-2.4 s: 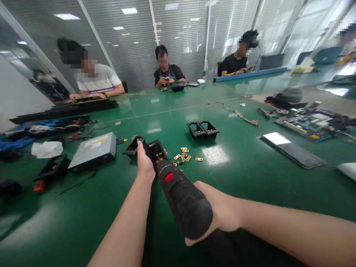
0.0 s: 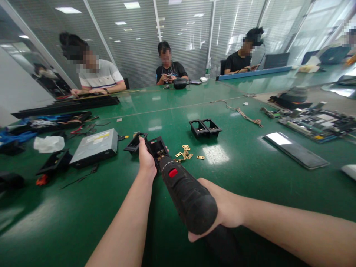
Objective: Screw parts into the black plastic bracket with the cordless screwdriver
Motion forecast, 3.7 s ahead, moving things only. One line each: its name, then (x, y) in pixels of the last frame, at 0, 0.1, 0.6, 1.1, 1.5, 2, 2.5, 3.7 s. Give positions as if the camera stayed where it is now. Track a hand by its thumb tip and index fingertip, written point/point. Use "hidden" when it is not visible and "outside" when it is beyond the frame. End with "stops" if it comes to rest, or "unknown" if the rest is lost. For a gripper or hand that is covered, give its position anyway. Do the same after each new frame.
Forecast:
left hand: (141, 137)/(158, 142) (141, 136)/(157, 142) (139, 137)/(158, 142) (140, 137)/(158, 142) (139, 137)/(157, 144) (142, 138)/(154, 142) (138, 137)/(151, 146) (138, 138)/(155, 142)
right hand: (194, 260)/(190, 227) (194, 260)/(188, 226) (194, 262)/(192, 226) (195, 261)/(188, 226) (194, 263)/(187, 227) (193, 261)/(189, 227) outside/(187, 230) (194, 263)/(182, 221)

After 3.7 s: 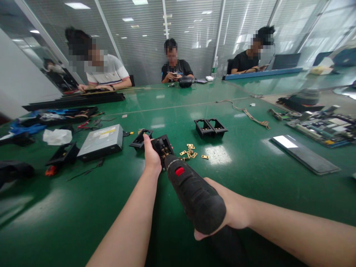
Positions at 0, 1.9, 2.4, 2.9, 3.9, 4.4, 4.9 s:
left hand: (144, 134)/(160, 139) (145, 133)/(161, 138) (151, 133)/(161, 141) stops
right hand: (200, 258)/(188, 217) (202, 261)/(195, 223) (202, 262)/(193, 222) (201, 255)/(185, 216) (202, 265)/(194, 224) (201, 252)/(191, 221) (198, 247)/(194, 219)

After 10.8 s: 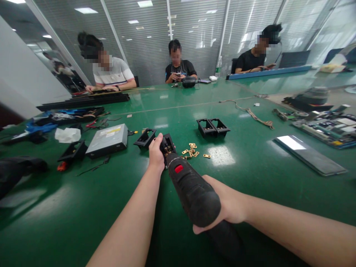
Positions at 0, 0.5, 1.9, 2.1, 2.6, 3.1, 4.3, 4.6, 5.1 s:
black cordless screwdriver: (194, 191) (193, 191) (191, 191) (192, 193) (189, 197) (201, 185) (203, 180) (202, 180) (201, 181)
right hand: (200, 249)/(189, 215) (199, 244)/(192, 219) (199, 250)/(190, 217) (200, 251)/(190, 217) (202, 256)/(189, 219) (200, 234)/(191, 202) (201, 210)/(200, 193) (200, 211)/(198, 195) (200, 213)/(198, 194)

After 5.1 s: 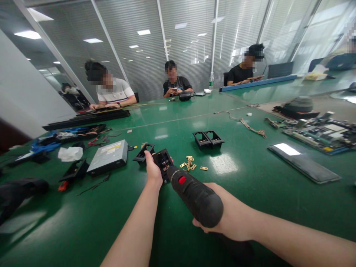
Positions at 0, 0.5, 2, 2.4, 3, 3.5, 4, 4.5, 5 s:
left hand: (146, 151)/(164, 154) (152, 151)/(164, 154) (157, 154)/(164, 155) stops

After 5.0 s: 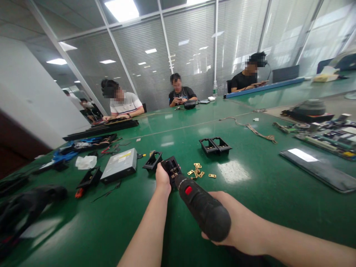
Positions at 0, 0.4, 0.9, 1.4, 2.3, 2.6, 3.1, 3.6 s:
right hand: (209, 242)/(204, 222) (208, 240)/(204, 220) (207, 248)/(200, 223) (208, 245)/(203, 223) (209, 245)/(204, 223) (208, 244)/(204, 222) (213, 253)/(197, 217) (210, 251)/(201, 222)

